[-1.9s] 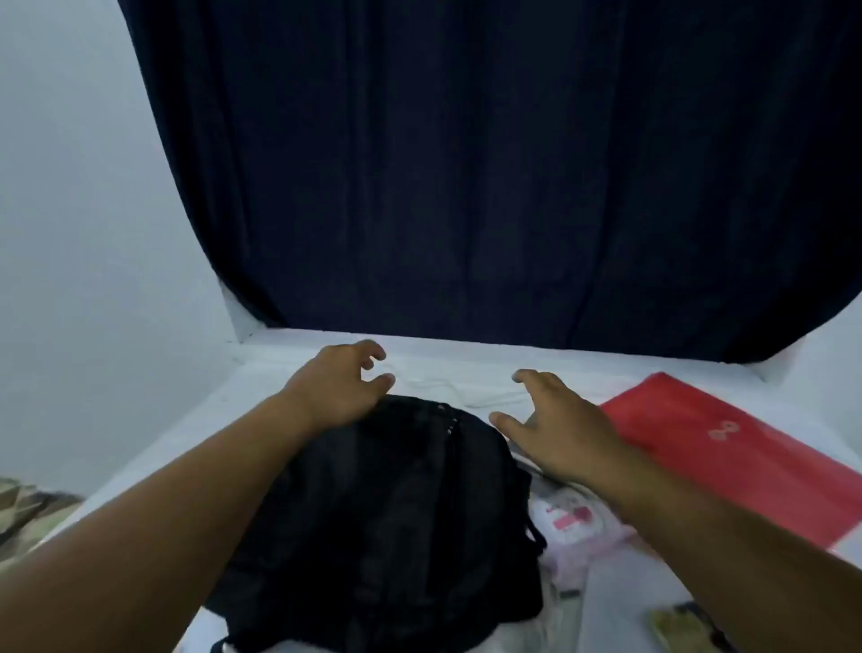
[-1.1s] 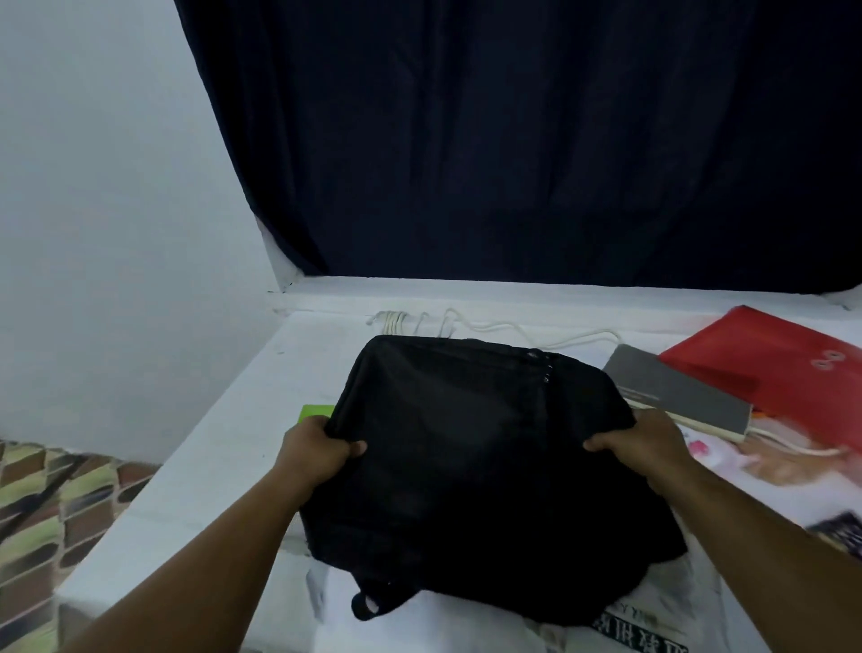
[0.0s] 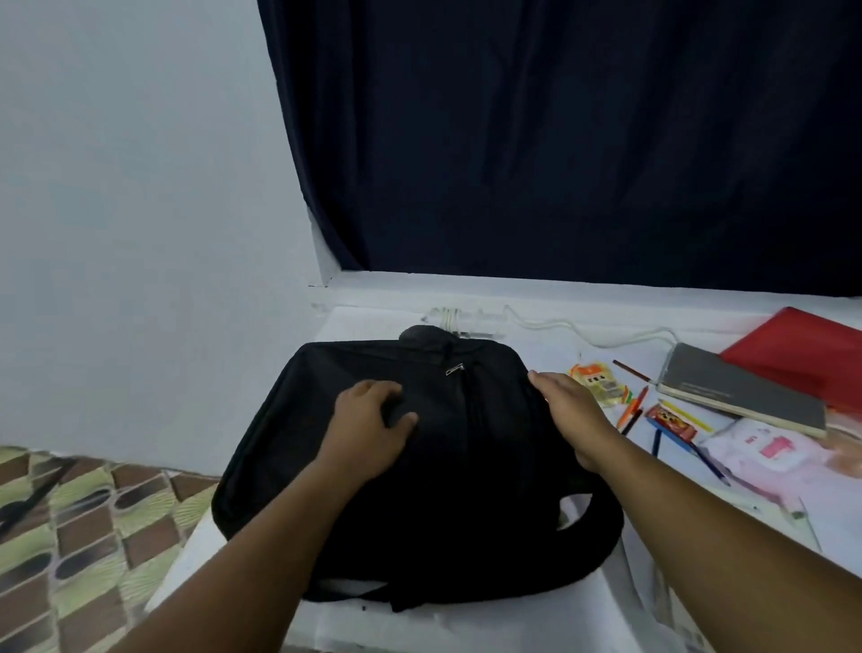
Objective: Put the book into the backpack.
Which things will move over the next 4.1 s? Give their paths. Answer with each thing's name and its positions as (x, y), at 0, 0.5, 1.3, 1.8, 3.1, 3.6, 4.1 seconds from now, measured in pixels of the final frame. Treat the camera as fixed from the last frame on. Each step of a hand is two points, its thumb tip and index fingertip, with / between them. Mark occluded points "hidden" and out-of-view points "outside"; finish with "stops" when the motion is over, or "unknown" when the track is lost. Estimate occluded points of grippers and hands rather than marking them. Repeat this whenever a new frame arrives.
black backpack: (411, 471) (401, 466) (407, 455) (357, 468) (437, 477) (461, 488) (485, 489)
green and white book: hidden hidden (448, 460) (423, 462) (706, 355) (650, 414) (609, 430)
left hand: (414, 419)/(400, 394) (544, 438)/(507, 416) (396, 413)/(396, 384) (346, 435)/(346, 413) (564, 441)/(547, 449) (592, 485)/(554, 481) (425, 465)/(438, 433)
right hand: (529, 370)/(525, 384) (580, 367)/(519, 412) (467, 468)/(484, 459) (453, 464)/(455, 460) (742, 352)/(737, 333) (681, 398)/(673, 376) (638, 405)/(632, 387)

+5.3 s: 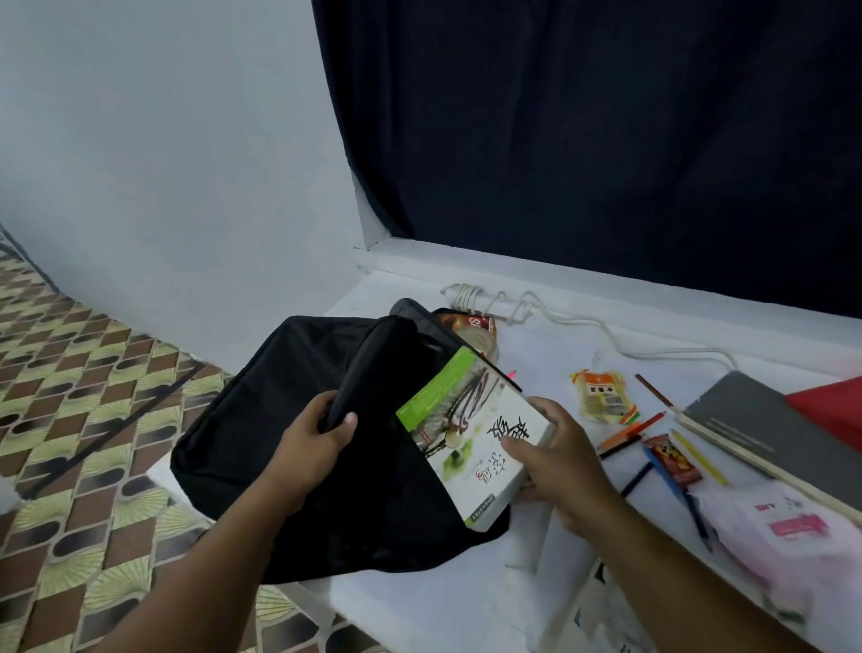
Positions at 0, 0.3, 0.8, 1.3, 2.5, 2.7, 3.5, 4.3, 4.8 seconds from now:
black backpack: (330, 444) (324, 448) (316, 461) (321, 465) (316, 460) (308, 462) (342, 465) stops
green and white book: (474, 434) (459, 419) (396, 426) (351, 434) (352, 428) hidden hidden hidden hidden
white book with black title band: (620, 613) (620, 613) (620, 613) (620, 613) (620, 613) (620, 613) (650, 649) outside (671, 650)
left hand: (357, 412)/(356, 396) (344, 403)/(349, 379) (285, 400)/(304, 368) (267, 389)/(286, 357) (267, 408)/(292, 384) (299, 416)/(314, 392) (529, 576)/(532, 554) (580, 600)/(574, 576) (597, 572)/(590, 555)
right hand: (502, 438)/(515, 402) (513, 402)/(511, 382) (433, 390)/(427, 377) (367, 443)/(379, 417) (335, 452)/(381, 413) (365, 450)/(386, 430) (663, 646)/(712, 612) outside/(766, 650) (712, 636)/(725, 587)

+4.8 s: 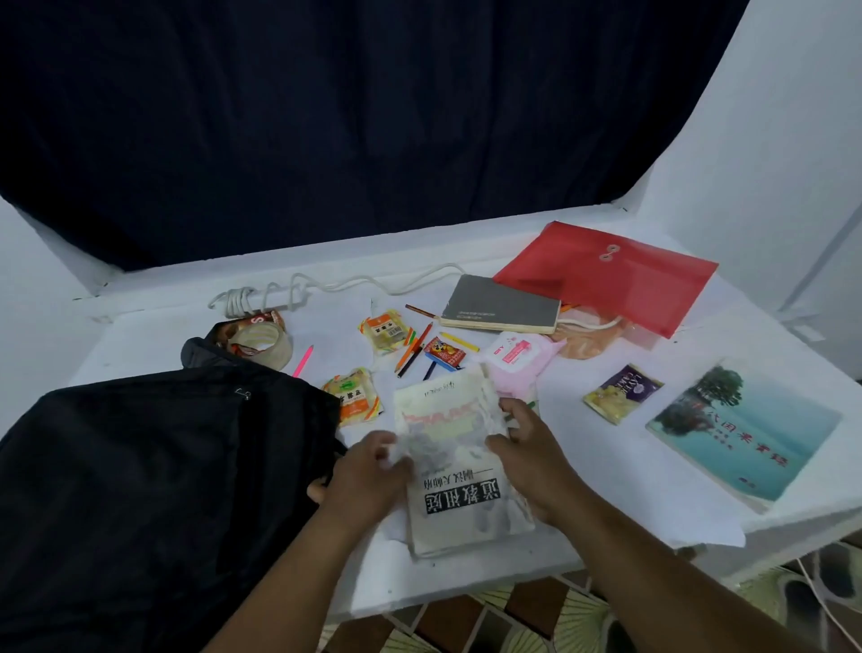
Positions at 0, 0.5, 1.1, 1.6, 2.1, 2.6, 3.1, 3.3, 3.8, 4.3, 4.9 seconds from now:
black backpack: (155, 505) (155, 505) (155, 505) (126, 531) (76, 541) (77, 552) (89, 535) (97, 526) (181, 488) stops
white book with black title band: (458, 460) (393, 401) (397, 375) (291, 430) (111, 471) (68, 501) hidden hidden hidden hidden hidden
left hand: (412, 451)/(406, 443) (359, 406)/(361, 392) (335, 444)/(312, 403) (189, 497)/(131, 434) (49, 470)/(39, 408) (6, 481)/(2, 417) (88, 479)/(74, 423) (196, 471)/(184, 422) (344, 419)/(342, 399) (385, 432)/(375, 418) (388, 426)/(376, 415)
right hand: (484, 440)/(480, 407) (461, 402)/(466, 382) (468, 395)/(457, 365) (384, 418)/(367, 396) (223, 441)/(204, 424) (139, 501)/(144, 476) (183, 459)/(189, 446) (251, 420)/(249, 412) (445, 364)/(442, 355) (528, 319)/(554, 311) (538, 316)/(556, 298)

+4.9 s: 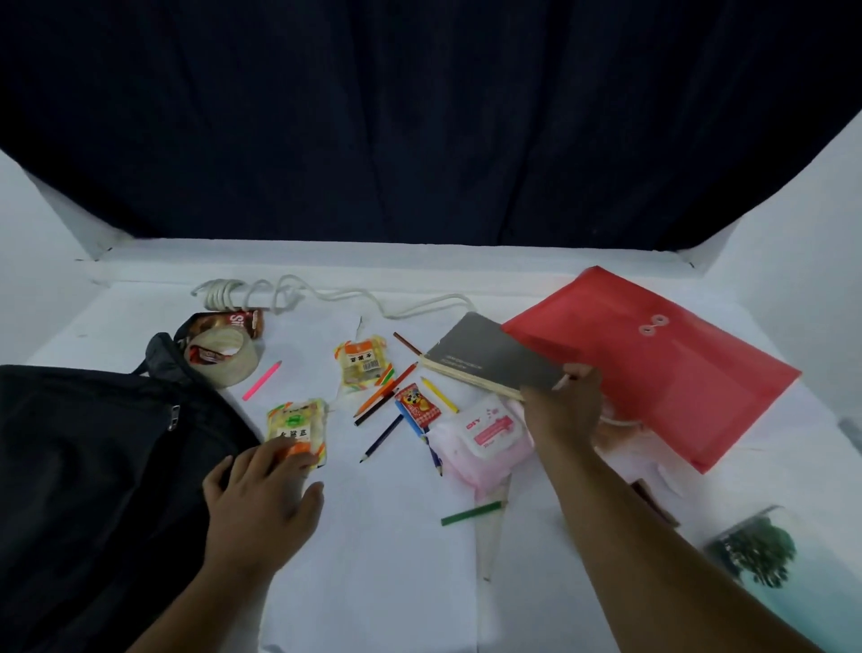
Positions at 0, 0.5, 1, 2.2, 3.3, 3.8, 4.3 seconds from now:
black backpack: (108, 498) (108, 498) (108, 498) (62, 532) (145, 519) (159, 523) (171, 466)
gray book: (492, 358) (462, 361) (393, 348) (162, 490) (63, 494) (82, 465) hidden
left hand: (316, 491)/(312, 469) (317, 492)/(312, 465) (228, 496)/(183, 457) outside outside outside (193, 519)/(201, 486)
right hand: (533, 392)/(562, 375) (467, 367)/(473, 382) (413, 383)/(416, 351) (185, 504)/(178, 460) (4, 550)/(25, 486) (4, 568)/(20, 510) (266, 535)/(264, 520)

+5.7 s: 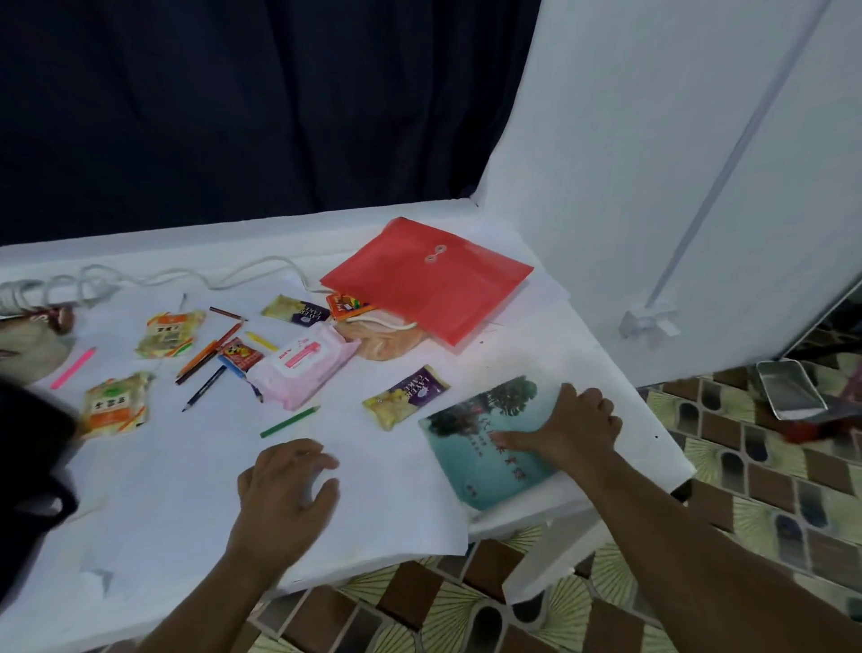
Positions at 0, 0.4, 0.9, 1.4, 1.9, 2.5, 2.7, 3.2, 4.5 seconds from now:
black backpack: (27, 478) (27, 478) (27, 478) (27, 478) (27, 478) outside outside outside outside
teal book with tree cover: (492, 442) (505, 437) (454, 415) (312, 397) (51, 402) outside outside outside outside
left hand: (332, 485)/(337, 470) (337, 488)/(337, 469) (340, 487)/(337, 472) (235, 454)/(251, 442) outside outside outside outside outside
right hand: (492, 435)/(564, 394) (519, 412)/(552, 382) (466, 364)/(457, 309) (369, 350)/(358, 301) (192, 356)/(189, 319) outside outside outside outside

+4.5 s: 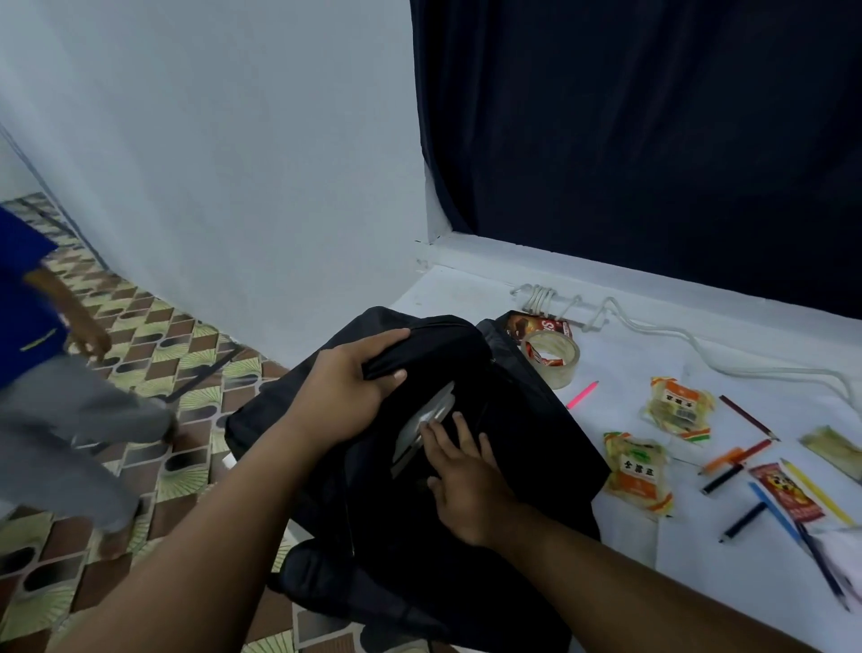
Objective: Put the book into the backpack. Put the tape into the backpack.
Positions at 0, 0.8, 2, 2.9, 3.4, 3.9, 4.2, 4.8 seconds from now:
black backpack: (411, 478) (412, 457) (411, 469) (426, 473) (438, 478) (423, 490) (414, 492) (411, 485)
roll of clear tape: (550, 358) (548, 349) (528, 380) (421, 494) (375, 508) (346, 499) hidden hidden
left hand: (401, 373)/(406, 330) (424, 411)/(422, 377) (412, 425)/(399, 381) (362, 441)/(366, 377) (364, 457)/(329, 414) (327, 431)/(309, 450) (318, 429)/(302, 448) (318, 424)/(303, 442)
right hand: (435, 477)/(423, 420) (545, 381)/(533, 364) (546, 411)/(555, 392) (458, 523)/(456, 496) (409, 533)/(408, 511) (392, 542)/(346, 518) (373, 540)/(338, 492) (341, 528)/(350, 499)

